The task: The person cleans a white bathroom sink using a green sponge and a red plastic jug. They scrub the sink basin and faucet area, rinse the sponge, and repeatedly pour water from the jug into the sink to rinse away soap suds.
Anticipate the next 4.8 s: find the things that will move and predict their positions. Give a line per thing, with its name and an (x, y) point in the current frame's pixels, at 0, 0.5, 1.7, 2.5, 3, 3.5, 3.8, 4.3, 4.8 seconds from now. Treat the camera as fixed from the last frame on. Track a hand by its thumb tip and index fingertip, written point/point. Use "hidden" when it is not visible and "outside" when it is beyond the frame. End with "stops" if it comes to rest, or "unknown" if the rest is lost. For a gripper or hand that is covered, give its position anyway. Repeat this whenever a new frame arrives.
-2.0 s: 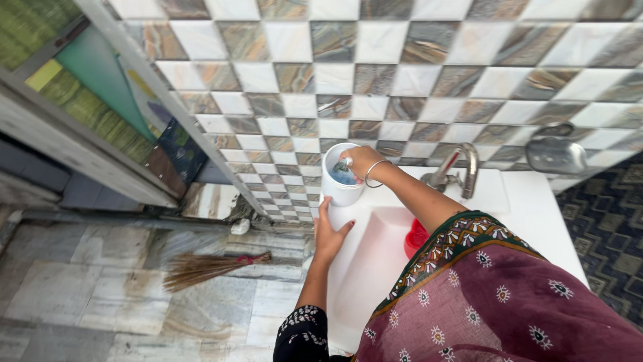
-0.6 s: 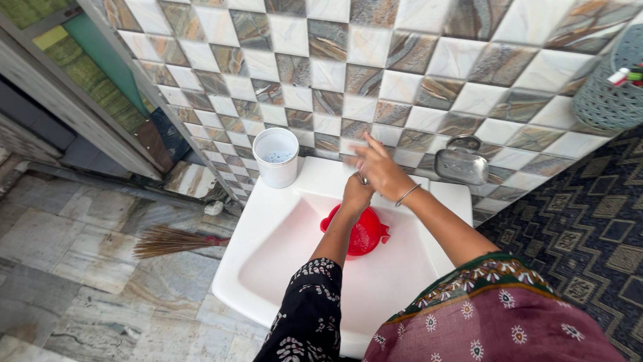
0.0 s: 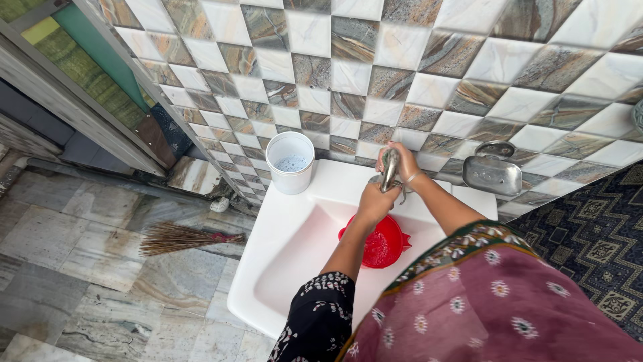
green scrub sponge: hidden hidden (392, 180) (382, 183) (373, 196) (376, 199) (377, 201) (380, 204) (393, 163)
left hand: (400, 188)/(396, 198) (398, 196)/(397, 202) (414, 159)/(388, 163) (413, 182)/(388, 178) (399, 183)/(385, 179) (393, 167)/(385, 156) (399, 165)/(391, 158) (410, 157)/(394, 159) (382, 147)/(393, 167)
right hand: (391, 144)/(385, 163) (396, 145)/(391, 161) (379, 175)/(398, 166) (371, 181)/(381, 172) (373, 175)/(371, 179) (369, 172)/(375, 174) (376, 180)/(370, 185) (368, 201)/(370, 210) (407, 160)/(390, 153)

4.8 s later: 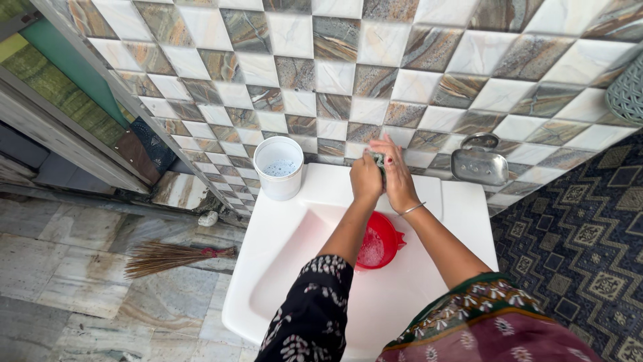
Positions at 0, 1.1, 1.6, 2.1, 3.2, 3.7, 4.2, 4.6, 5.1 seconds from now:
green scrub sponge: (379, 163) hidden (487, 207) (422, 209) (453, 225) (451, 225) (457, 205) (504, 223) (478, 178)
left hand: (367, 149)/(379, 167) (395, 167)/(386, 173) (384, 225)/(378, 230) (395, 225)/(386, 209) (396, 229)/(386, 205) stops
right hand: (392, 159)/(375, 153) (388, 165)/(368, 171) (462, 197)/(472, 197) (421, 205)/(419, 185) (441, 239)/(445, 212) (437, 238)/(446, 209) (445, 214)/(447, 191) (507, 225)/(503, 215) (472, 186)/(471, 179)

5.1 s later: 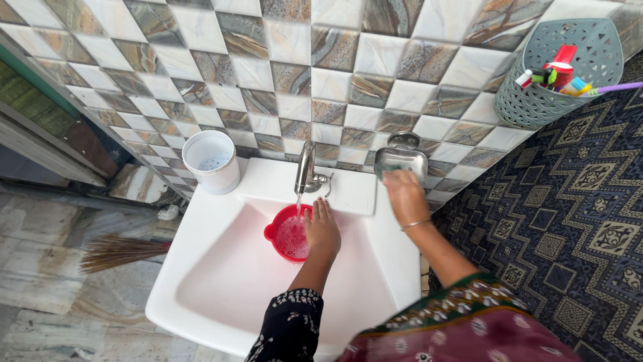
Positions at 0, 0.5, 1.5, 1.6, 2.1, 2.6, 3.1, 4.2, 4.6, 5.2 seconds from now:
green scrub sponge: (393, 173) (411, 168) (392, 167) (393, 167) (392, 163) (379, 164) (372, 177) (413, 180) (420, 175) hidden
left hand: (329, 223)/(323, 199) (375, 166)/(373, 166) (375, 169)/(375, 165) (375, 170)/(374, 164) (374, 169)/(374, 167) (369, 161)/(379, 166) (348, 163)/(376, 168) (386, 177)/(389, 155) (388, 192)/(389, 164) (375, 83)/(372, 59)
right hand: (388, 180)/(387, 174) (404, 171)/(402, 169) (391, 170)/(392, 170) (395, 166)/(397, 167) (393, 164)/(395, 164) (384, 165)/(382, 161) (377, 173)/(376, 170) (418, 181)/(414, 180) (417, 178)/(420, 178) (418, 169)/(417, 167)

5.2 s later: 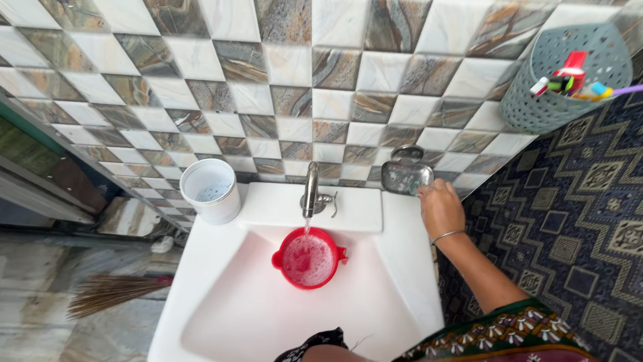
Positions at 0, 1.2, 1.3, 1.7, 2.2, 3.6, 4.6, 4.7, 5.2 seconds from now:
green scrub sponge: hidden (417, 203) (413, 193) (419, 191) (402, 190) (409, 198) (387, 210) (407, 202) (403, 187)
left hand: (381, 125)/(373, 102) (377, 219)/(382, 192) (378, 212)/(383, 190) (379, 210)/(382, 189) (376, 210)/(386, 189) (362, 217)/(362, 193) (360, 222)/(359, 196) stops
right hand: (417, 195)/(417, 193) (417, 204)/(419, 203) (416, 194)/(416, 193) (418, 192)/(421, 195) (394, 199)/(394, 196) (397, 213)/(406, 196) (376, 225)/(381, 202) (393, 224)/(402, 201) (385, 207)/(400, 193)

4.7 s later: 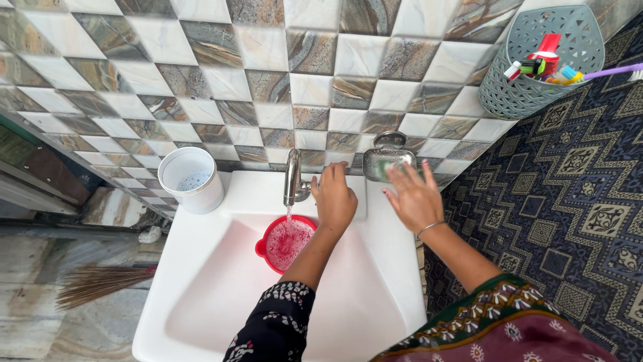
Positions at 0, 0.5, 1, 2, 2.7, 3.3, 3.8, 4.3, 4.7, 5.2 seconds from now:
green scrub sponge: (393, 169) (390, 154) (359, 171) (393, 160) (414, 187) (417, 175) (419, 166) hidden hidden hidden
left hand: (342, 189)/(344, 164) (341, 188)/(343, 167) (344, 184)/(345, 167) (326, 193)/(329, 178) (358, 176)/(366, 157) (387, 168)/(382, 158) (387, 169)/(380, 154) (389, 174)/(380, 150) (384, 178)/(375, 141) (385, 168)/(374, 143)
right hand: (379, 190)/(388, 168) (371, 174)/(386, 160) (356, 189)/(358, 169) (368, 177)/(387, 156) (418, 185)/(416, 182) (418, 172)/(384, 156) (444, 178)/(409, 155) (415, 167)/(385, 152) (421, 169)/(389, 153) (394, 173)/(376, 168)

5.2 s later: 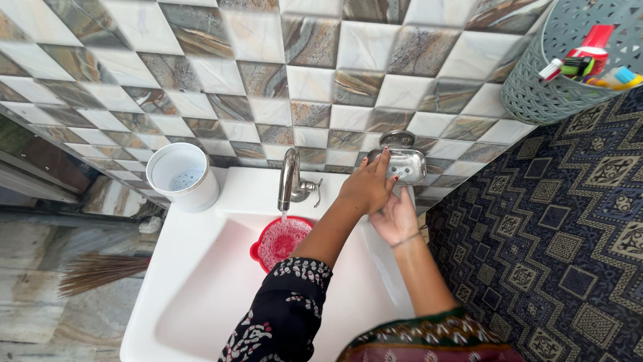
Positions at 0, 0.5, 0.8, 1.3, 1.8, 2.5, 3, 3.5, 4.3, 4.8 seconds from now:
green scrub sponge: hidden (388, 233) (380, 216) (368, 189) (374, 206) (384, 230) (368, 230) (376, 236) outside (205, 352)
left hand: (394, 177)/(383, 149) (362, 191)/(364, 160) (361, 197)/(355, 178) (359, 193)/(354, 178) (359, 194)/(354, 179) (359, 192)/(354, 176) (365, 197)/(360, 179) (346, 277)/(345, 253) (193, 343)/(194, 329) (195, 330)/(198, 310)
right hand: (403, 182)/(384, 175) (372, 258)/(378, 230) (362, 199)/(374, 180) (360, 202)/(366, 182) (364, 208)/(366, 184) (377, 243)/(386, 219) (367, 246)/(368, 219) (378, 257)/(365, 231) outside/(285, 358) outside/(204, 342)

